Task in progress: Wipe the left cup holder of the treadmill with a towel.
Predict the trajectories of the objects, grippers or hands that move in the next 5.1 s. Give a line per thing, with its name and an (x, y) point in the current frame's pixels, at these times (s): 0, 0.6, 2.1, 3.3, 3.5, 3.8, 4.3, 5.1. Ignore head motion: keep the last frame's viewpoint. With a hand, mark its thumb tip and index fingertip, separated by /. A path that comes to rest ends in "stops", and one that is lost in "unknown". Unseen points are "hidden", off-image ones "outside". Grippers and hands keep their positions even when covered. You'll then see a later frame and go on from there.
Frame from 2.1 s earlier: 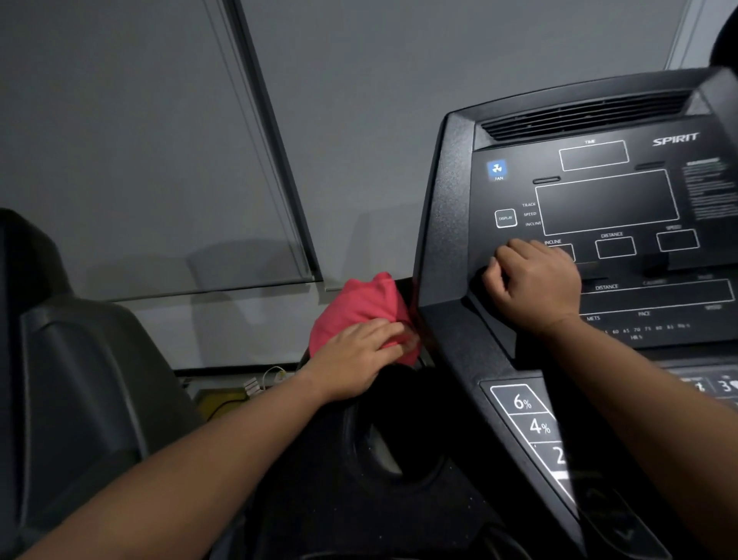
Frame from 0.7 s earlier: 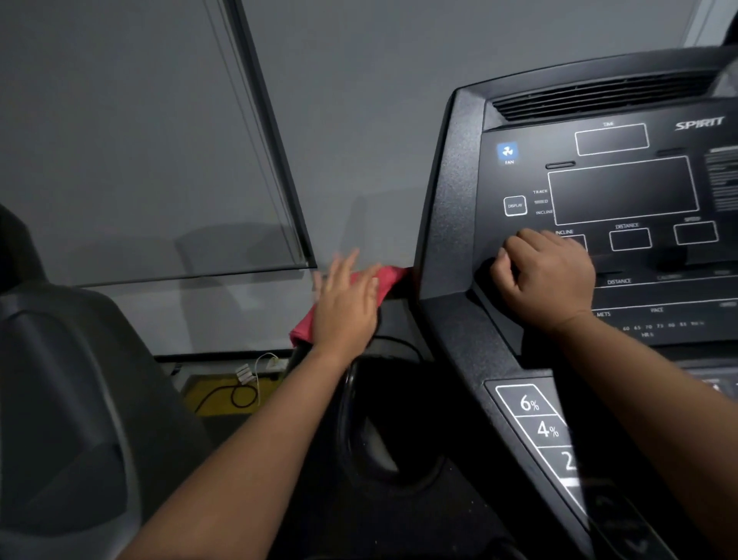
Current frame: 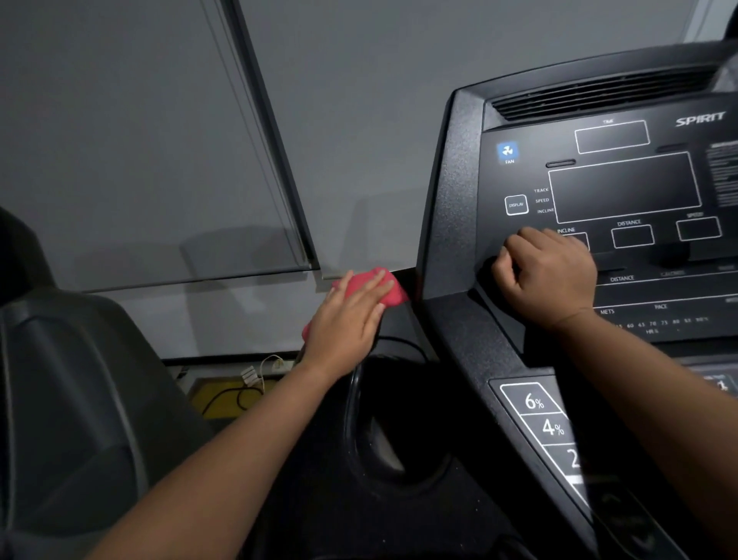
red towel: (367, 293) (381, 301) (361, 316) (391, 310) (376, 288) (337, 308) (368, 288) (362, 302)
left hand: (380, 303)/(388, 282) (403, 308)/(391, 276) (386, 343)/(374, 321) (415, 324)/(399, 292) (398, 282)/(383, 272) (340, 287)/(340, 290) (381, 278)/(362, 269) (383, 306)/(357, 290)

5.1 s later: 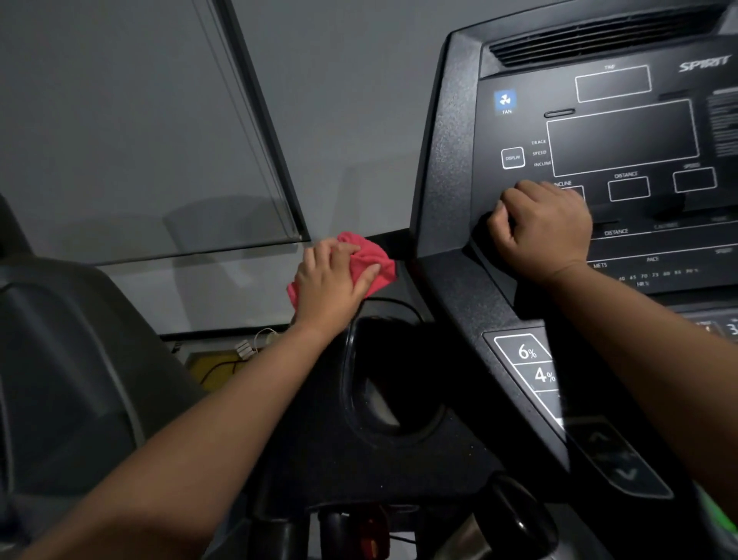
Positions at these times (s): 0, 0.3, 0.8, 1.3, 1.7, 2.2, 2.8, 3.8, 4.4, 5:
red towel: (355, 263) (348, 267) (368, 293) (361, 257) (354, 258) (366, 272) (357, 256) (303, 303) (338, 265) (354, 250)
left hand: (376, 267)/(350, 252) (389, 285)/(387, 265) (399, 324)/(412, 326) (372, 283)/(387, 284) (376, 289)/(388, 279) (382, 304)/(388, 303) (383, 282)/(387, 257) (317, 265)/(337, 281) (391, 304)/(393, 259) (394, 247)/(394, 240)

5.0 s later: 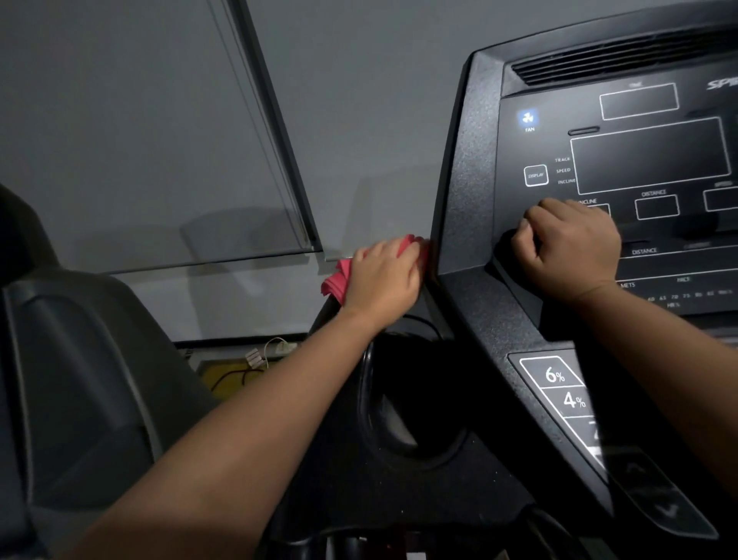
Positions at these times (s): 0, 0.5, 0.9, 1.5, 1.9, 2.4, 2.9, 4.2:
red towel: (371, 266) (370, 279) (386, 283) (364, 285) (349, 284) (384, 272) (380, 285) (373, 291)
left hand: (413, 263)/(411, 255) (363, 313)/(390, 304) (386, 320)/(414, 313) (358, 306)/(381, 291) (349, 300)/(359, 264) (410, 292)/(413, 267) (396, 304)/(403, 257) (427, 326)/(406, 282)

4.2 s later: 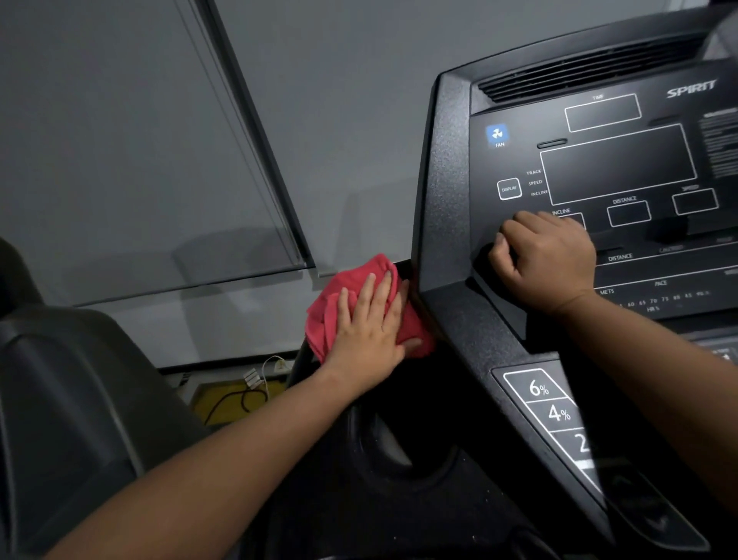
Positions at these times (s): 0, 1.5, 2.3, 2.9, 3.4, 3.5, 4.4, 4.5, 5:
red towel: (360, 309) (337, 340) (327, 359) (357, 312) (330, 350) (325, 356) (363, 321) (362, 319) (352, 325)
left hand: (415, 341)/(393, 298) (361, 373)/(340, 280) (359, 386)/(315, 300) (390, 304)/(366, 260) (365, 374)/(318, 295) (359, 380)/(314, 304) (386, 275)/(358, 243) (367, 302)/(345, 273) (346, 336)/(325, 355)

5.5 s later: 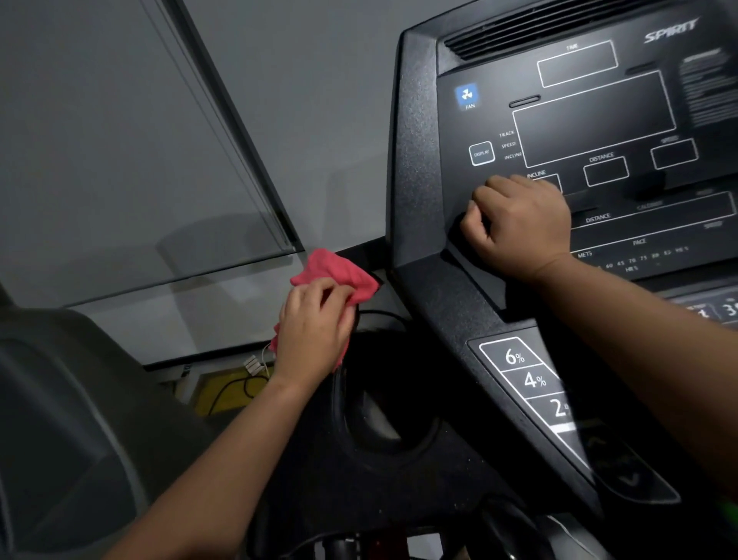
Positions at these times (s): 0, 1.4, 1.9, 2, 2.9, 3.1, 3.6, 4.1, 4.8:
red towel: (331, 289) (308, 292) (314, 307) (319, 301) (333, 284) (334, 290) (335, 296) (322, 266) (312, 291)
left hand: (352, 304)/(346, 289) (291, 310)/(314, 290) (324, 337)/(346, 325) (342, 332)/(363, 319) (350, 323)/(373, 311) (343, 335)/(365, 327) (340, 341)/(367, 337) (342, 295)/(354, 274) (328, 252)/(341, 249)

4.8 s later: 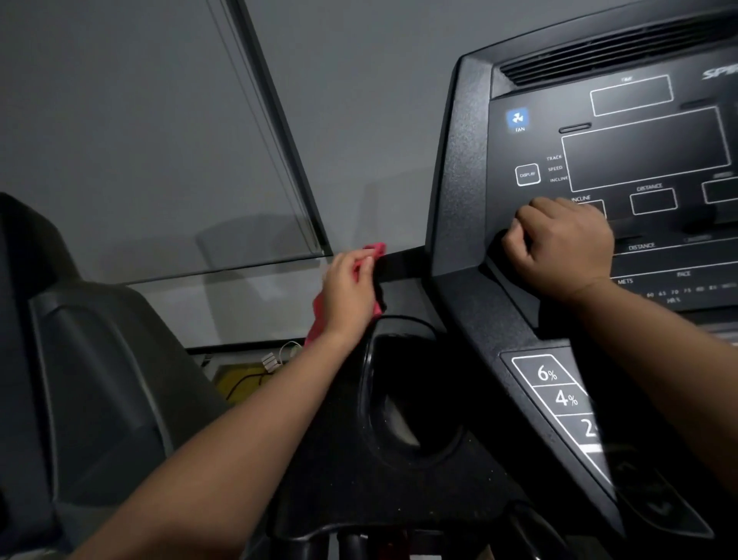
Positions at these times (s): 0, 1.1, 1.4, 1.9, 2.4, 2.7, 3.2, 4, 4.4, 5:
red towel: (348, 291) (336, 355) (345, 346) (343, 351) (338, 376) (341, 345) (340, 369) (339, 335) (330, 406) (342, 328)
left hand: (368, 256)/(380, 255) (346, 391)/(367, 364) (358, 360)/(375, 345) (363, 364)/(375, 351) (368, 401)/(382, 392) (362, 360)/(377, 354) (370, 388)/(380, 378) (347, 342)/(361, 330) (351, 436)/(359, 394) (355, 324)/(315, 308)
right hand: (520, 213)/(532, 235) (522, 211)/(535, 233) (521, 212)/(536, 233) (521, 214)/(534, 234) (517, 214)/(532, 234) (512, 216)/(526, 227) (430, 296)/(414, 259) (436, 295)/(419, 267) (436, 296)/(421, 268) (438, 294)/(420, 262)

